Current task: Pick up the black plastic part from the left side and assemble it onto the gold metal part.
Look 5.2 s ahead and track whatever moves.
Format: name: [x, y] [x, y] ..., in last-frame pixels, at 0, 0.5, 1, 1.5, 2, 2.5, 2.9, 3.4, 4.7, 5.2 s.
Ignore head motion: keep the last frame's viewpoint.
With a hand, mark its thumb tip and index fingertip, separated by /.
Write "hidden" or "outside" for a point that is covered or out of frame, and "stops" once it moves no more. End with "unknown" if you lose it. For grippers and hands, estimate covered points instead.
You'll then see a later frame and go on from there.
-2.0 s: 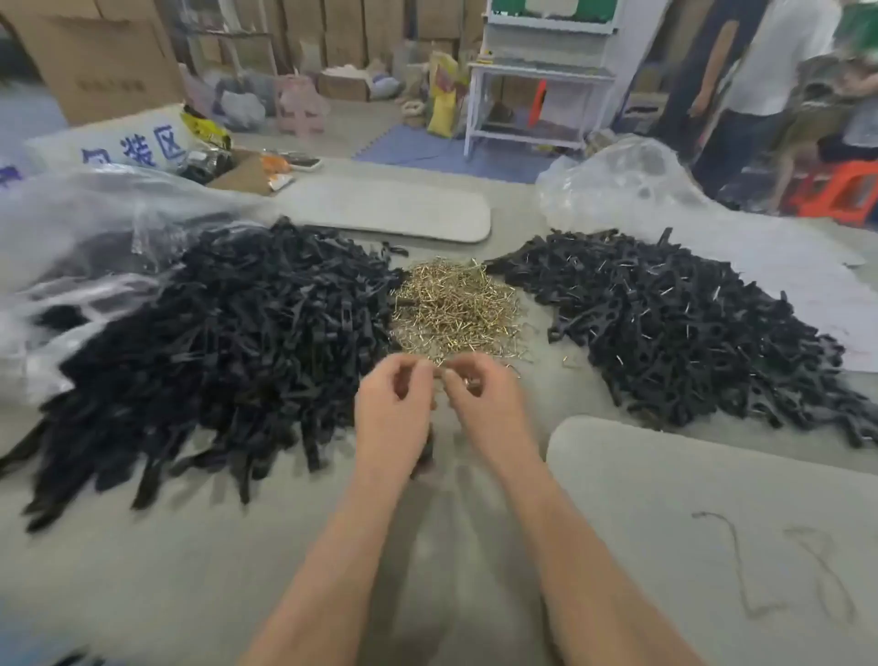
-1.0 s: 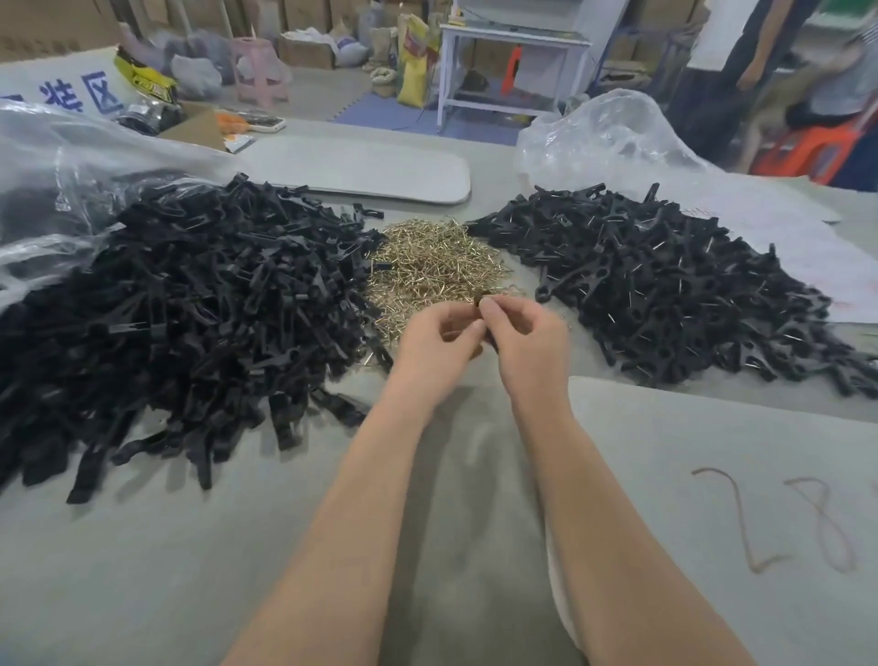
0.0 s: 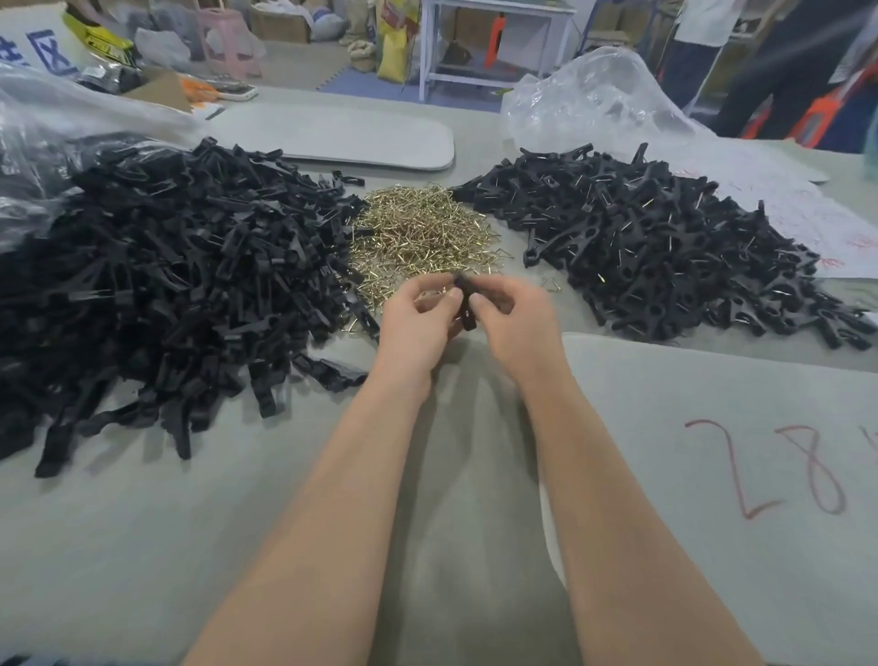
black plastic clip half: [460, 299] [462, 291] [463, 280] [470, 285] [473, 281] [475, 286] [457, 279] [412, 247] [498, 308] [500, 311]
black plastic clip half: [468, 302] [494, 283] [488, 276] [488, 288] [497, 287] [491, 289] [464, 280] [423, 250] [495, 290] [499, 293]
gold metal spring: hidden hidden hidden hidden hidden hidden hidden [463, 310] [512, 297] [508, 300]
left hand: [456, 293]/[454, 278] [471, 279]/[460, 274] [464, 292]/[461, 270] [470, 296]/[466, 271] [473, 294]/[467, 272] [469, 287]/[472, 275] [455, 272]/[453, 261] [407, 256]/[412, 256] [487, 314]/[493, 292] [493, 318]/[494, 299]
right hand: [474, 297]/[463, 276] [497, 299]/[487, 271] [482, 286]/[499, 255] [493, 283]/[492, 257] [500, 281]/[498, 254] [493, 283]/[492, 271] [480, 276]/[486, 263] [452, 309]/[461, 298] [515, 285]/[512, 301] [510, 291]/[510, 304]

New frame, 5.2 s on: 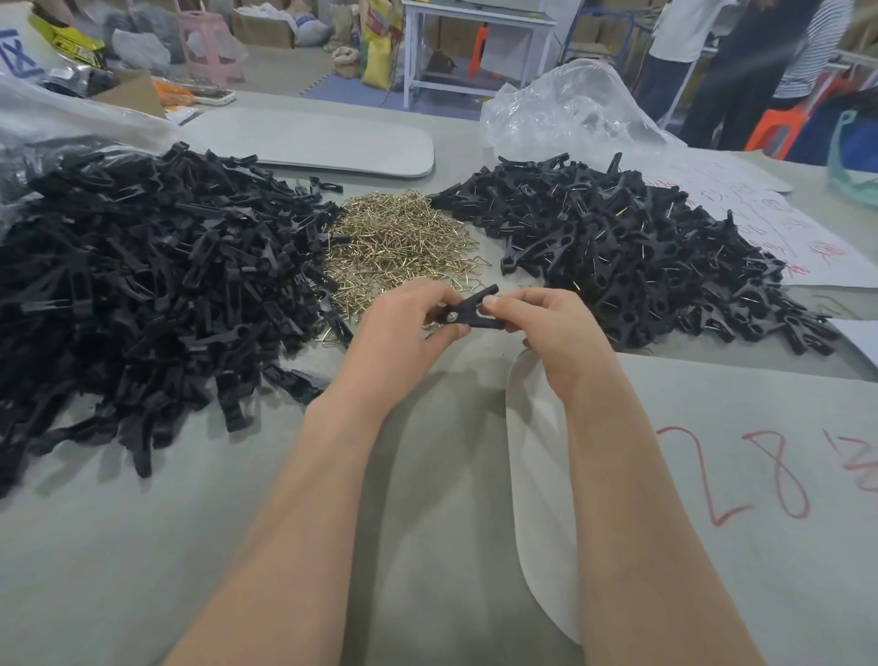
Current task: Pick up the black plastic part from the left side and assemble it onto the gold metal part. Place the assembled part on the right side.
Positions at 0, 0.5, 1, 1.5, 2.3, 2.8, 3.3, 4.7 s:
black plastic clip half: [473, 319] [491, 325] [487, 313] hidden hidden hidden hidden hidden
black plastic clip half: [472, 301] [493, 310] [481, 294] hidden hidden hidden hidden hidden
black plastic clip half: hidden hidden hidden hidden [404, 350] [476, 310] [479, 277] [451, 284]
left hand: [466, 325]/[466, 306] [492, 337]/[493, 311] [488, 327]/[487, 307] [345, 248]/[337, 230] [290, 272]/[289, 249] [454, 316]/[481, 293] [424, 273]/[421, 295] [430, 290]/[431, 269]
right hand: [483, 299]/[483, 311] [492, 291]/[425, 333] [489, 270]/[429, 317] [510, 215]/[595, 182] [357, 373]/[395, 376] [466, 294]/[477, 310] [466, 285]/[453, 277] [441, 306]/[451, 273]

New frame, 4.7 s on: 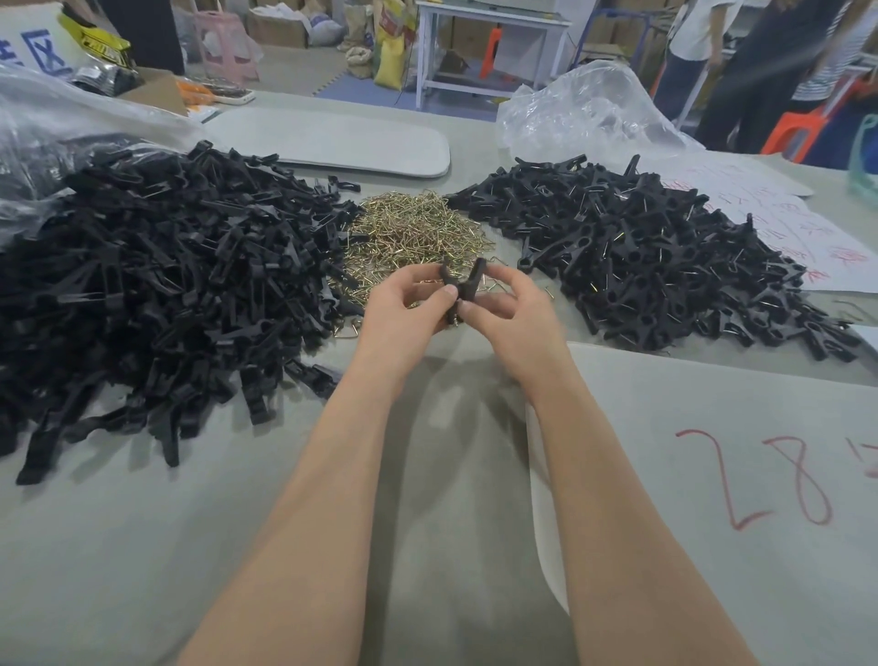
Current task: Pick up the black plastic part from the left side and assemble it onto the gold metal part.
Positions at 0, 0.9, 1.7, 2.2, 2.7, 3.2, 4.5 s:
black plastic clip half: [449, 288] [438, 282] [451, 294] [457, 296] [369, 241] [389, 253] [487, 321]
black plastic clip half: [471, 283] [456, 286] [469, 293] [471, 293] [383, 237] [398, 253] [486, 304]
gold metal spring: hidden hidden hidden hidden hidden [463, 286] [505, 314]
left hand: [450, 289]/[451, 268] [441, 293]/[446, 273] [453, 293]/[457, 271] [454, 288]/[461, 273] [369, 251]/[376, 251] [394, 263]/[398, 265] [476, 323]/[478, 301]
right hand: [460, 304]/[470, 272] [467, 282]/[451, 274] [471, 294]/[465, 260] [475, 292]/[465, 278] [430, 314]/[454, 294] [464, 279]/[457, 281] [511, 306]/[516, 304]

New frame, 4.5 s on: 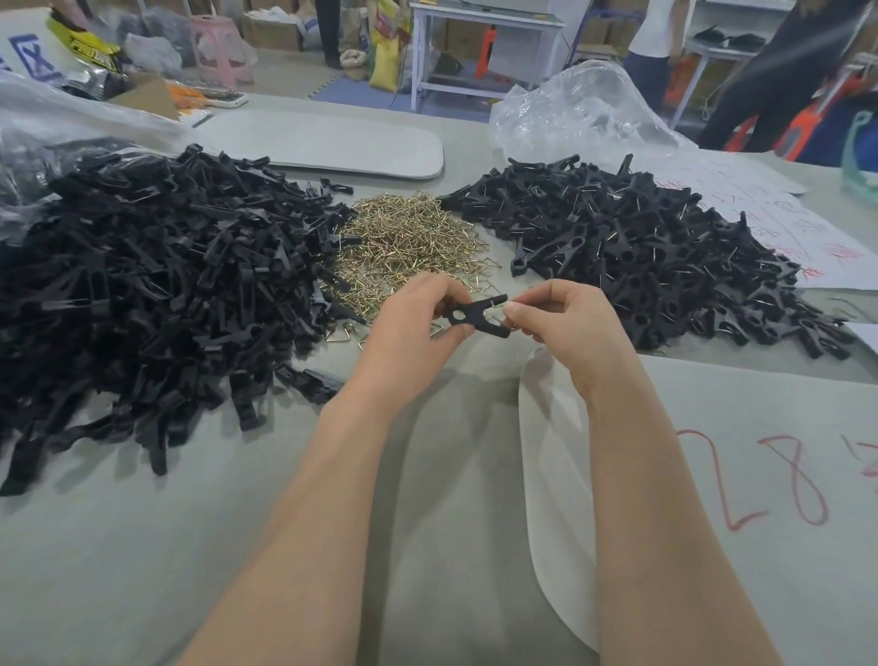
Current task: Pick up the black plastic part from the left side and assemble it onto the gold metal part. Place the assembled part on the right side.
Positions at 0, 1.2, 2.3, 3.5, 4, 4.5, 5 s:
black plastic clip half: hidden hidden hidden hidden hidden [422, 289] [441, 288]
black plastic clip half: hidden hidden hidden [413, 283] [463, 341] [467, 297] [452, 289]
left hand: [469, 325]/[471, 303] [478, 331]/[486, 308] [486, 329]/[488, 303] [360, 259]/[373, 226] [364, 328]/[346, 318] [424, 289]/[432, 277] [437, 292]/[440, 281]
right hand: [505, 307]/[509, 305] [496, 313]/[507, 313] [484, 277]/[462, 322] [436, 291]/[436, 273] [475, 320]/[449, 314] [462, 281]/[468, 280] [460, 288]/[463, 279]

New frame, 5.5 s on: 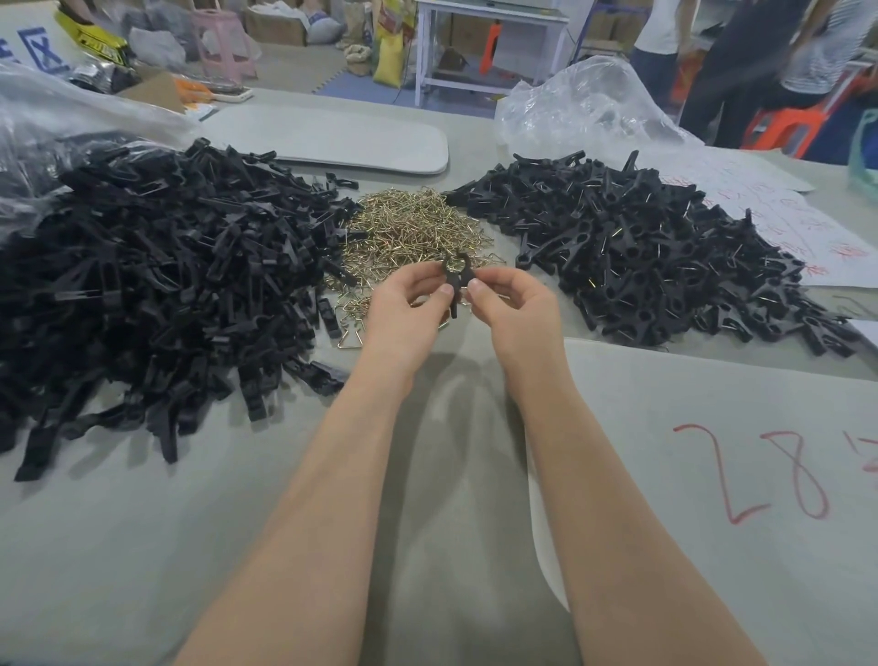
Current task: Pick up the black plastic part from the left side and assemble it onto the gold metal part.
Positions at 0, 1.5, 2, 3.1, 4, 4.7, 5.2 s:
black plastic clip half: [450, 284] [349, 241] [422, 257] [469, 310] [477, 314] [508, 312] [500, 315]
black plastic clip half: [464, 282] [354, 234] [429, 251] [468, 292] [476, 295] [507, 293] [511, 296]
gold metal spring: hidden hidden [477, 294] [498, 285] [494, 299] [518, 299] hidden
left hand: [447, 286]/[445, 262] [359, 251]/[359, 247] [422, 276]/[425, 272] [452, 312]/[457, 290] [470, 319]/[469, 303] [490, 315]/[495, 286] [499, 323]/[507, 289]
right hand: [470, 286]/[471, 274] [409, 326]/[419, 310] [477, 285]/[477, 276] [511, 282]/[505, 278] [506, 283]/[503, 290] [515, 280]/[467, 302] [504, 293]/[469, 300]

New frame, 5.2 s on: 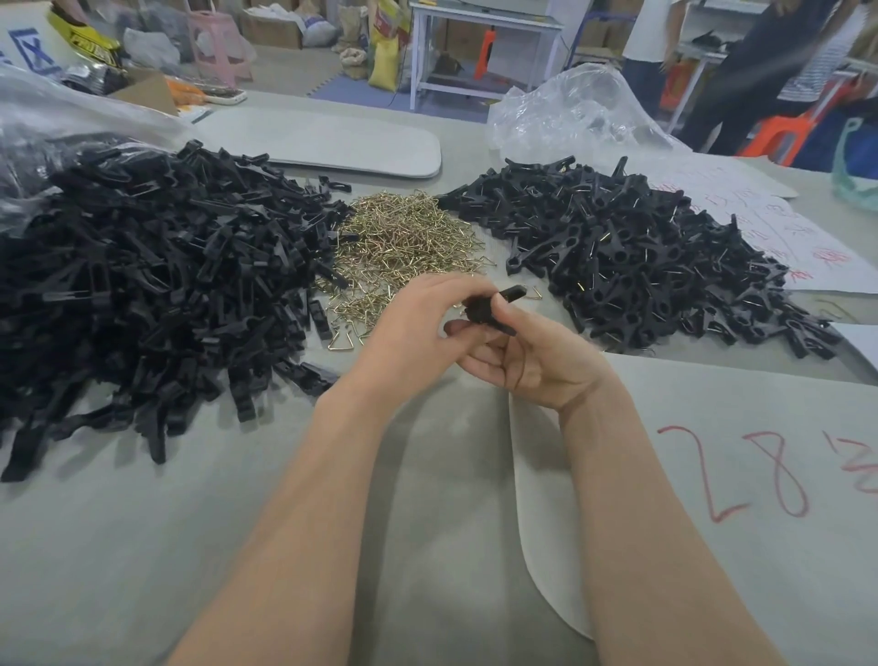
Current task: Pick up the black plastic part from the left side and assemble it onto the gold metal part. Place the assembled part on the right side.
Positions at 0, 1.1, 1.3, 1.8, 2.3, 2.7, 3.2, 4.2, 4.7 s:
black plastic clip half: hidden hidden hidden hidden [434, 281] [441, 281] [443, 283] [373, 244] [430, 259]
black plastic clip half: hidden hidden hidden [462, 306] [461, 296] [458, 281] [456, 283] [378, 240] [435, 257]
gold metal spring: hidden hidden hidden hidden hidden hidden hidden [425, 336] [481, 288]
left hand: [488, 324]/[496, 292] [288, 253]/[287, 231] [346, 281]/[327, 273] [358, 313]/[348, 301] [430, 285]/[433, 269] [443, 293]/[450, 273] [445, 298]/[455, 281] [380, 264]/[376, 261] [433, 284]/[427, 274]
right hand: [492, 295]/[458, 302] [376, 290]/[370, 271] [459, 269]/[468, 253] [472, 305]/[470, 287] [458, 296]/[470, 270] [461, 298]/[457, 274] [463, 294]/[461, 276] [418, 334]/[425, 327] [490, 291]/[487, 283]

